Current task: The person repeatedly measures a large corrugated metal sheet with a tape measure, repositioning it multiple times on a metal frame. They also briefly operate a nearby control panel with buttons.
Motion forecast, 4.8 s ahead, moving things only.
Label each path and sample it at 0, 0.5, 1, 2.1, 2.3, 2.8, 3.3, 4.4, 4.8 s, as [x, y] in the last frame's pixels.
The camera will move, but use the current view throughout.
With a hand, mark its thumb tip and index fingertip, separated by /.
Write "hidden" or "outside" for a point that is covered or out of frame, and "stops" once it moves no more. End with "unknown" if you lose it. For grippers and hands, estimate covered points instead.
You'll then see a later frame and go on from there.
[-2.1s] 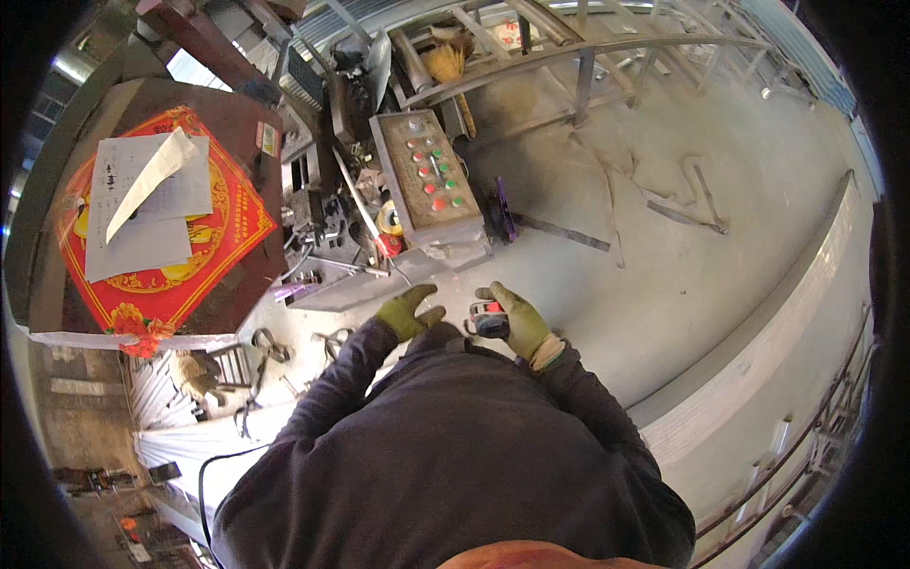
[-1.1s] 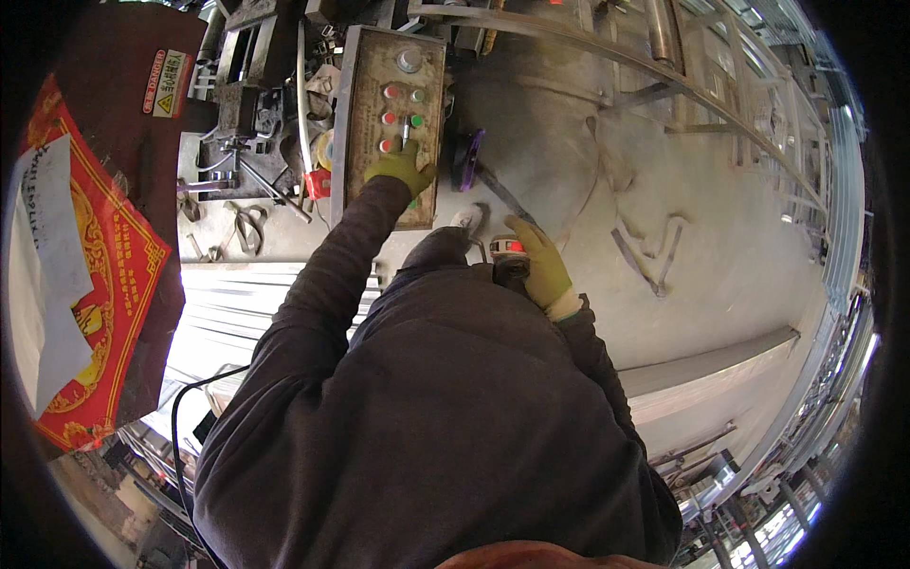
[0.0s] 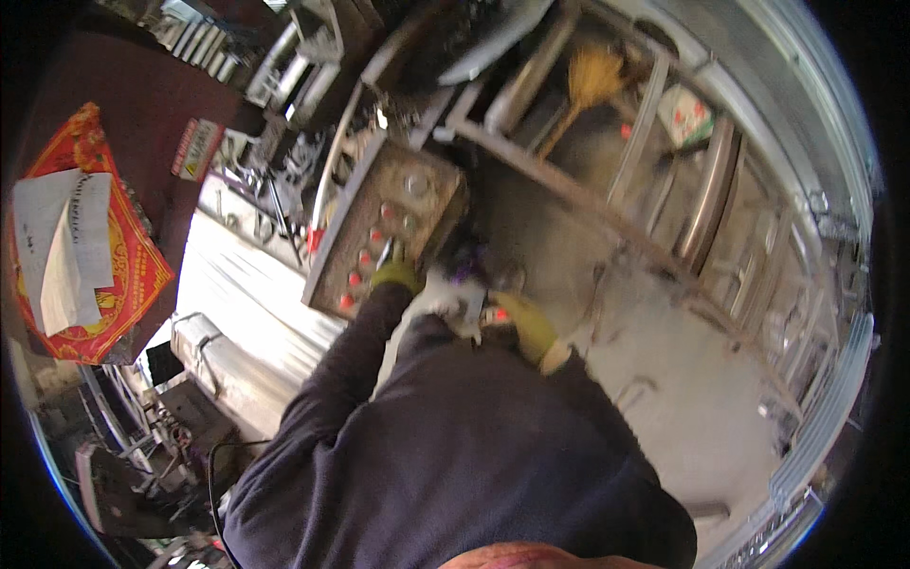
black and red tape measure: [496, 323] [526, 307] [522, 303] [486, 268] [466, 262] [519, 206] [552, 162] [488, 209] [464, 330]
left hand: [422, 268]/[411, 246] [431, 271]/[409, 246] [438, 298]/[419, 286] [443, 266]/[445, 261] [395, 213]/[392, 205] outside outside [465, 191]/[445, 176] [461, 352]/[429, 336]
right hand: [502, 305]/[492, 296] [530, 284]/[517, 280] [522, 307]/[502, 279] [484, 250]/[474, 244] [458, 254]/[452, 238] [521, 190]/[510, 182] [549, 170]/[543, 162] [498, 196]/[467, 190] [443, 361]/[430, 355]

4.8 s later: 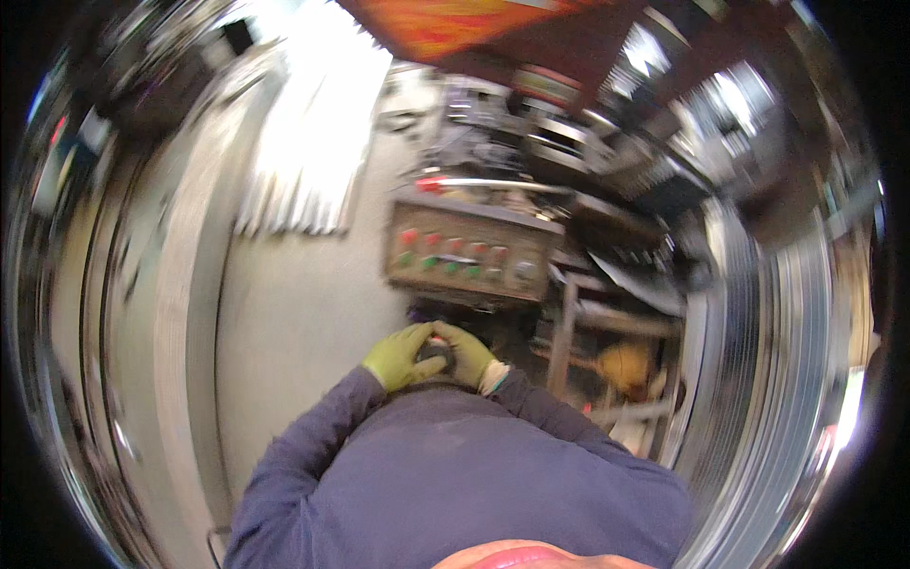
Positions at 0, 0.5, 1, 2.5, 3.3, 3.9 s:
black and red tape measure: [435, 354] [359, 373] [381, 366] [391, 268] stops
left hand: [442, 362]/[435, 328] [361, 381]/[352, 364] [388, 381]/[376, 367] [404, 474]/[405, 470] [276, 543]/[279, 539] [312, 533]/[318, 528]
right hand: [427, 350]/[417, 336] [347, 375]/[351, 377] [368, 365]/[367, 367] [438, 193]/[444, 175] [181, 405]/[186, 399] [208, 550]/[210, 546]

